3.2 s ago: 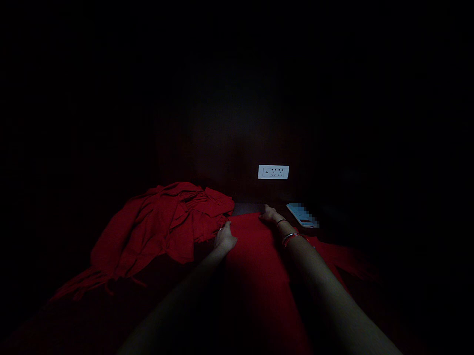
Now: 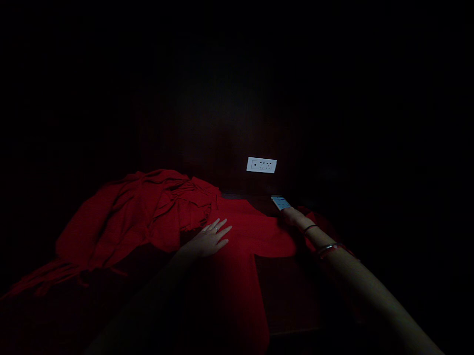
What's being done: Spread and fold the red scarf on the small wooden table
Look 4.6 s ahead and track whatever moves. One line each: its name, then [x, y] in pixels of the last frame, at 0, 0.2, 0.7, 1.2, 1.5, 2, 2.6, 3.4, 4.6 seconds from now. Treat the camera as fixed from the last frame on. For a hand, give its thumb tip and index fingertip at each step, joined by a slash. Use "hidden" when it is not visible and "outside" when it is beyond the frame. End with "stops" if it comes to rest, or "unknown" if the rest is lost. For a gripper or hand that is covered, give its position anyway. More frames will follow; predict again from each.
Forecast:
left hand: [227, 241]/[231, 228] [227, 239]/[228, 224] [228, 246]/[227, 224] [229, 251]/[227, 228] [228, 250]/[226, 227] unknown
right hand: [281, 219]/[279, 215] [257, 225]/[254, 214] [249, 239]/[250, 223] [239, 245]/[233, 233] [256, 242]/[252, 230] [248, 241]/[250, 226] [254, 236]/[262, 224] [247, 247]/[247, 232] [272, 246]/[268, 240]

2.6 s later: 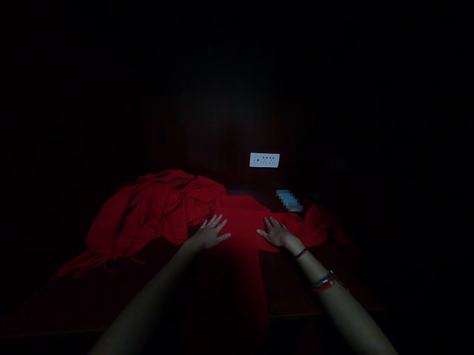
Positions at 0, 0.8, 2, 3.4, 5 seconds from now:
red fringed scarf: [241, 239] [235, 241] [241, 241] hidden [239, 249]
left hand: [229, 235]/[226, 220] [216, 229]/[211, 219] [230, 252]/[230, 224] [233, 240]/[240, 227] [239, 243]/[235, 224]
right hand: [257, 229]/[266, 218] [250, 239]/[251, 226] [275, 239]/[271, 233] unknown

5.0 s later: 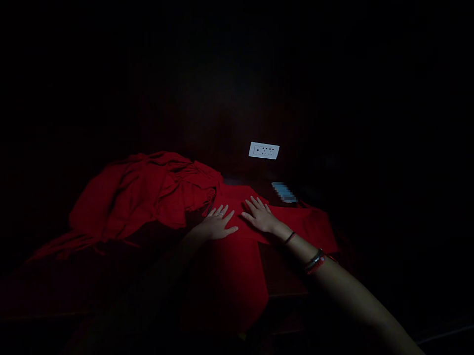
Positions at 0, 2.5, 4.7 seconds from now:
red fringed scarf: [237, 235] [246, 228] [335, 213]
left hand: [238, 229]/[233, 211] [249, 180]/[250, 164] [283, 214]/[284, 214]
right hand: [242, 216]/[246, 203] [274, 210]/[267, 216] unknown

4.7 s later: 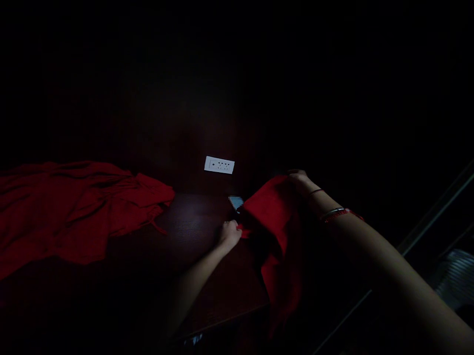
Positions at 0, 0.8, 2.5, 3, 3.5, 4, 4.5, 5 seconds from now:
red fringed scarf: [278, 222] [193, 250] [203, 237] [202, 230] [203, 236] [209, 243] [205, 240] [203, 241]
left hand: [235, 228]/[235, 228] [66, 252]/[91, 230] [171, 203]/[164, 210] [180, 195]/[174, 189] [152, 239]/[163, 232] [163, 249]/[168, 251] [168, 232]/[167, 237] [181, 219]/[185, 209]

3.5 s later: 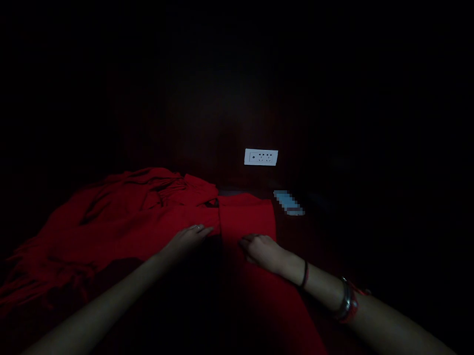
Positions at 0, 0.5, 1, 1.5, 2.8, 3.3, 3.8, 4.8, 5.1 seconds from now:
red fringed scarf: [250, 242] [257, 250] [252, 245] [250, 245] [272, 236] [283, 242] [290, 248] [257, 246] [255, 248]
left hand: [202, 240]/[211, 232] [211, 253]/[216, 255] [214, 236]/[214, 240] [226, 222]/[228, 210] [234, 263]/[247, 253] [250, 257]/[255, 245] unknown
right hand: [245, 255]/[242, 247] [263, 212]/[256, 209] [268, 224]/[267, 222] [271, 221]/[270, 212] [285, 205]/[280, 201] [300, 210]/[298, 207] [302, 213]/[299, 208] [279, 227]/[272, 221] [273, 237]/[271, 226]

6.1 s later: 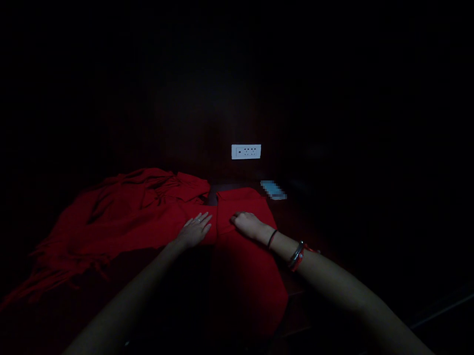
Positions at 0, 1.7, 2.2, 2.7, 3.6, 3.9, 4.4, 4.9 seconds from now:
red fringed scarf: [241, 235] [241, 234] [270, 230] [300, 226] [253, 231] stops
right hand: [236, 223]/[233, 224] [231, 209]/[229, 209] unknown

